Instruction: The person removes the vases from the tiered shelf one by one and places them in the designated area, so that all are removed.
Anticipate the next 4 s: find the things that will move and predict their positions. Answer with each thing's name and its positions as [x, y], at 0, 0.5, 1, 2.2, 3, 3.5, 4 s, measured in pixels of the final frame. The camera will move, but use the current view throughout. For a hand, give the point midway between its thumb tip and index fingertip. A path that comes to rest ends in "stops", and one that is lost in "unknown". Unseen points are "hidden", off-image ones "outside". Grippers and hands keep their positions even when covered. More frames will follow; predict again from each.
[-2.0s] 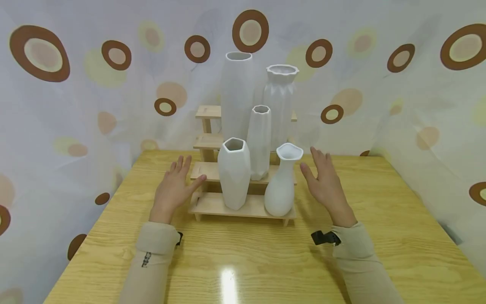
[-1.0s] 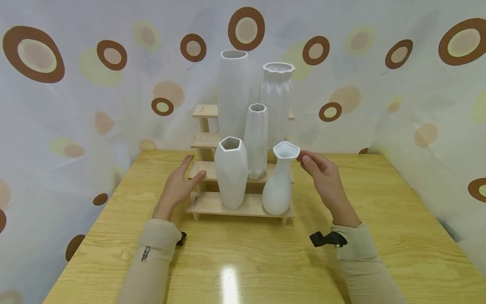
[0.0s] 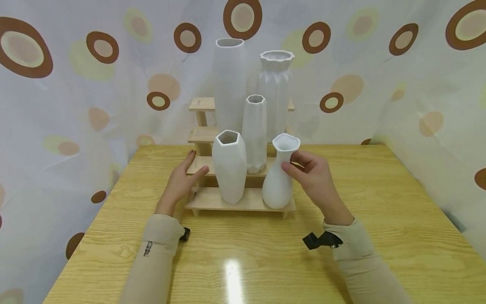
small white bulbous vase with flared rim: [279, 173] [279, 174] [279, 175] [293, 175] [313, 171] [319, 168] [321, 161]
right hand: [286, 160] [284, 161] [285, 162] [299, 159] [319, 153] [326, 152] [328, 147]

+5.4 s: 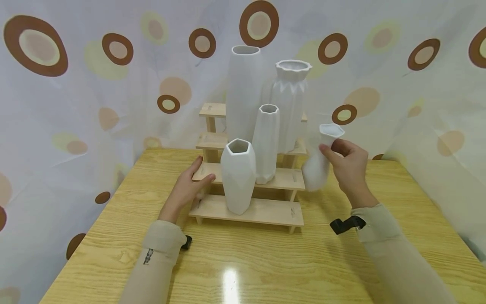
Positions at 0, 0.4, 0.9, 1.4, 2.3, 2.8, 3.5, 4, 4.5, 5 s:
small white bulbous vase with flared rim: [319, 160] [317, 158] [315, 153] [312, 150] stops
right hand: [325, 144] [323, 140] [321, 135] [317, 133] [311, 132] [311, 134] stops

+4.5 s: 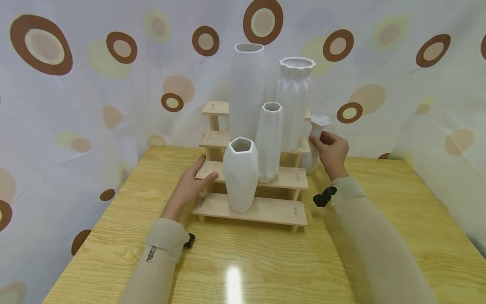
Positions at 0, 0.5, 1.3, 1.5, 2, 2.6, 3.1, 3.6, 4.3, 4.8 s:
right hand: [317, 134] [319, 134] [323, 137] [324, 138] [325, 140] [326, 143] [324, 145] [321, 148] [314, 157] [306, 163]

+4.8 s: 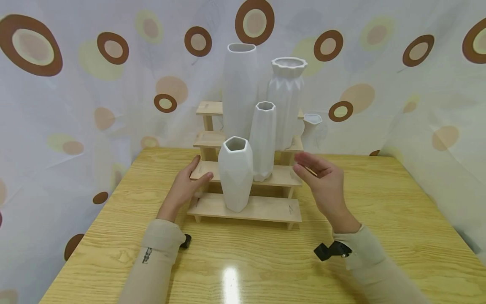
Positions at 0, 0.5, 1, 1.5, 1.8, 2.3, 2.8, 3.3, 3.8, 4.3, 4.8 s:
right hand: [300, 161] [290, 165] [280, 168] [277, 168] [273, 170] [266, 171] [260, 170] [254, 171] [248, 171] stops

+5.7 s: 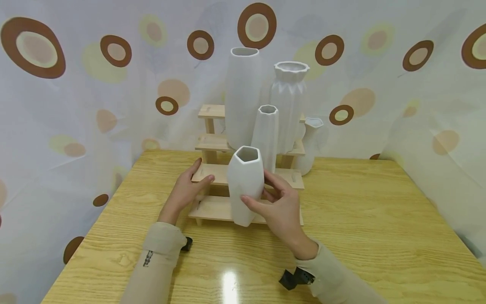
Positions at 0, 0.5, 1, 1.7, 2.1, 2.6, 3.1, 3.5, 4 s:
white faceted vase with pentagonal opening: [245, 186] [255, 187] [266, 188] [290, 187] [304, 187] [321, 182] [334, 177] [337, 171] [335, 166]
right hand: [255, 182] [265, 185] [275, 185] [298, 185] [312, 185] [329, 181] [341, 175] [343, 169] [340, 164]

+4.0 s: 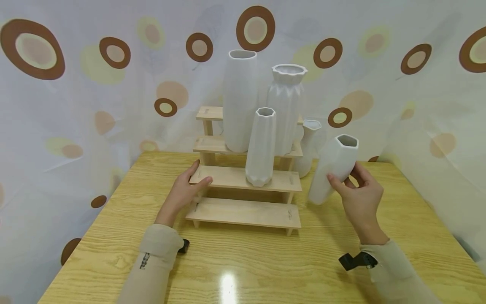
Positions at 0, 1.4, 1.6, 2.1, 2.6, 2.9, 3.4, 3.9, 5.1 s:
white faceted vase with pentagonal opening: [333, 168] [331, 157] [330, 157] [331, 153] stops
right hand: [338, 166] [336, 153] [335, 153] [334, 149] [333, 147] [332, 147] [332, 148] [336, 148] [341, 157]

